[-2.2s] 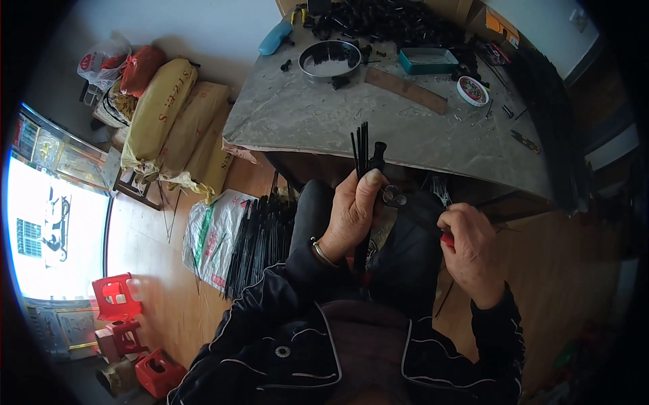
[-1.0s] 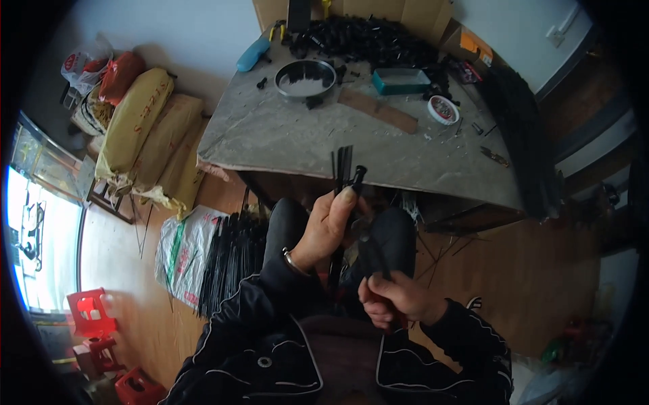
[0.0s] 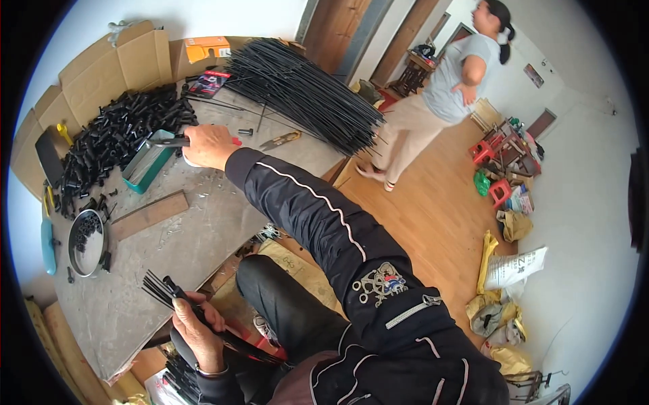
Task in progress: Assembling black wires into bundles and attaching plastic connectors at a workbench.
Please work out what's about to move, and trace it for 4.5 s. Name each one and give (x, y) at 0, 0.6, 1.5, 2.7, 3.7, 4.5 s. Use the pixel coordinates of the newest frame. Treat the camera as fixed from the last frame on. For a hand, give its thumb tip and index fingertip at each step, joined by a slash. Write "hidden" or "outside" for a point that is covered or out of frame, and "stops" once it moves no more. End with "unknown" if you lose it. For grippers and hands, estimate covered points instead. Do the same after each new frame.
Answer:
red-handled end-cutting pliers: (186, 143) (197, 309) (239, 308) (243, 325) (277, 339) (268, 353)
bundle of black wire ribs: (208, 326) (224, 355) (218, 352) (220, 349) (209, 349) (206, 347)
left hand: (172, 300)/(200, 299) (177, 329)/(206, 326) (198, 338)/(209, 312) (203, 337)/(214, 313) (182, 328)/(223, 324) (179, 327)/(219, 322)
right hand: (189, 148)/(195, 144) (203, 309)/(204, 301) (223, 323)/(221, 325) (224, 330)/(224, 325) (279, 353)/(270, 353) (270, 363)/(252, 360)

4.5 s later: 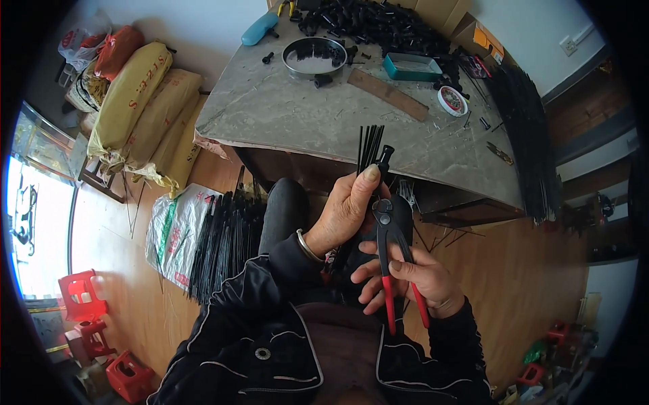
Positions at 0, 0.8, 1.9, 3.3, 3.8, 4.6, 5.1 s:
red-handled end-cutting pliers: (394, 254) (398, 259) (403, 254) (420, 248) (421, 147) stops
bundle of black wire ribs: (357, 200) (357, 203) (354, 207) (364, 205) (293, 155) (432, 225) (355, 224)
left hand: (372, 166)/(384, 200) (373, 171)/(386, 206) (366, 174)/(378, 205) (380, 171)/(388, 204) (292, 91)/(292, 118) (417, 237)/(415, 215) (368, 184)/(366, 179)
right hand: (394, 260)/(365, 248) (397, 265)/(366, 253) (389, 263)/(375, 248) (403, 258)/(391, 249) (403, 151)/(420, 143) (432, 208)/(427, 212) (358, 199)/(362, 193)

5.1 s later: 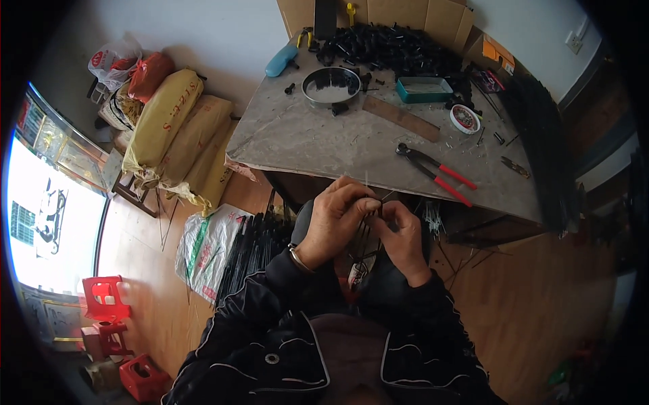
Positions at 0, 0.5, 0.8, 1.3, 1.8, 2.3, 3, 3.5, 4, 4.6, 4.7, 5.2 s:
bundle of black wire ribs: (365, 241) (363, 247) (362, 232) (367, 221) (374, 217) (366, 230) (365, 229) (364, 231) (365, 231) (364, 232) (364, 232) (368, 227)
left hand: (375, 204)/(374, 199) (391, 223)/(375, 230) (377, 168)/(385, 192) (351, 96)/(348, 92) (382, 131)/(380, 130) (372, 167)/(386, 174) (369, 161)/(372, 170) (373, 158)/(376, 170) (372, 171)/(382, 174) (367, 168)/(375, 177) (368, 170)/(376, 176) (377, 181)/(386, 166)
right hand: (370, 219)/(374, 213) (376, 239)/(377, 232) (369, 221)/(369, 214) (370, 209)/(369, 206) (374, 203)/(373, 201) (365, 214)/(364, 213) (364, 214)/(364, 212) (366, 215)/(364, 212) (362, 216)/(362, 214) (361, 217)/(361, 216) (361, 215)/(362, 216) (374, 206)/(371, 209)

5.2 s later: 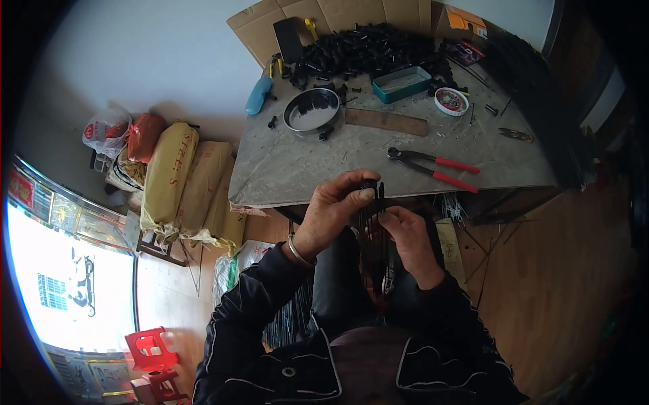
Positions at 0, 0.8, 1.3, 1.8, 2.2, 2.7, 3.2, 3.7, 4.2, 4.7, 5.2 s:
red-handled end-cutting pliers: (430, 166) (430, 166) (430, 166) (430, 166) (430, 166) (430, 166) (430, 166) (430, 166) (436, 156) (415, 216) (406, 241)
bundle of black wire ribs: (375, 241) (379, 249) (377, 241) (372, 250) (371, 261) (361, 257) (357, 251) (355, 256) (354, 254) (352, 257) (356, 262)
small black plastic connector: (369, 186) (375, 205) (381, 188) (367, 201) (358, 215) (341, 206) (347, 213) hidden hidden hidden hidden
left hand: (370, 195)/(378, 177) (368, 208)/(380, 193) (377, 194)/(378, 179) (374, 209)/(369, 195) (370, 226)/(365, 214) (356, 211)/(366, 214) (333, 208)/(361, 216) (323, 205)/(356, 223) (331, 197)/(367, 212) (337, 197)/(371, 212) (344, 203)/(370, 220)
right hand: (378, 218)/(377, 220) (375, 234)/(376, 240) (377, 219)/(379, 228) (375, 225)/(383, 225) (370, 239)/(375, 247) (373, 229)/(378, 222) (370, 218)/(379, 222) (397, 187)/(406, 186) (426, 176)/(439, 172) (431, 215)/(432, 208) (418, 259)/(420, 248)

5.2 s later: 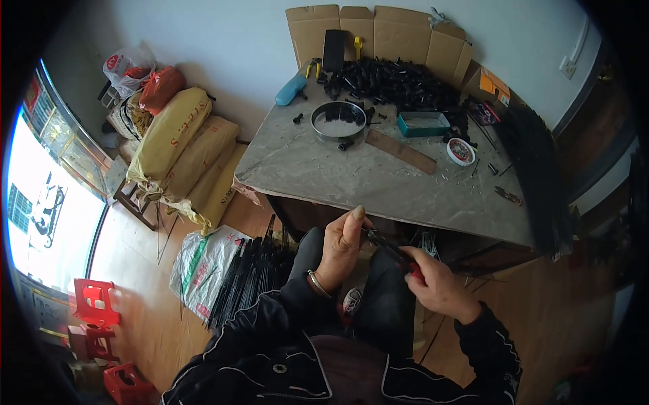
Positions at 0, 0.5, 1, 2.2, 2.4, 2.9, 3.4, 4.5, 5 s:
red-handled end-cutting pliers: (399, 258) (394, 270) (389, 266) (387, 270) (453, 186) (458, 143) (445, 162) (373, 221) (369, 225)
bundle of black wire ribs: (350, 265) (343, 267) (337, 273) (345, 265) (345, 269) (345, 255) (352, 243) (334, 263) (333, 263)
left hand: (357, 208)/(372, 231) (343, 217)/(361, 238) (343, 219)/(361, 240) (339, 210)/(364, 240) (340, 210)/(365, 238) (338, 201)/(360, 228) (355, 208)/(374, 209) (328, 224)/(351, 216) (330, 226)/(354, 221)
right hand: (405, 277)/(409, 268) (403, 282)/(400, 281) (392, 288)/(396, 276) (390, 275)/(388, 274) (454, 191)/(453, 179) (456, 147)/(462, 146) (434, 158)/(435, 175) (358, 224)/(352, 231) (355, 227)/(349, 233)

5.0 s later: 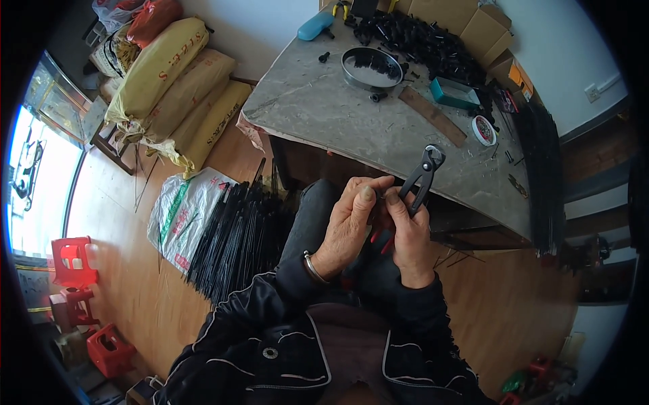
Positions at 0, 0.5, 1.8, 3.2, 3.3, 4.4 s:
red-handled end-cutting pliers: (413, 193) (413, 193) (409, 202) (384, 223) (387, 218) (415, 248)
left hand: (369, 189)/(391, 184) (369, 188)/(390, 184) (369, 194)/(386, 186) (359, 186)/(385, 186) (356, 181)/(382, 187) (370, 178)/(384, 212)
right hand: (393, 192)/(383, 197) (393, 191)/(383, 197) (389, 193)/(382, 199) (371, 222)/(374, 208) (372, 224)/(371, 210) (407, 259)/(400, 256)

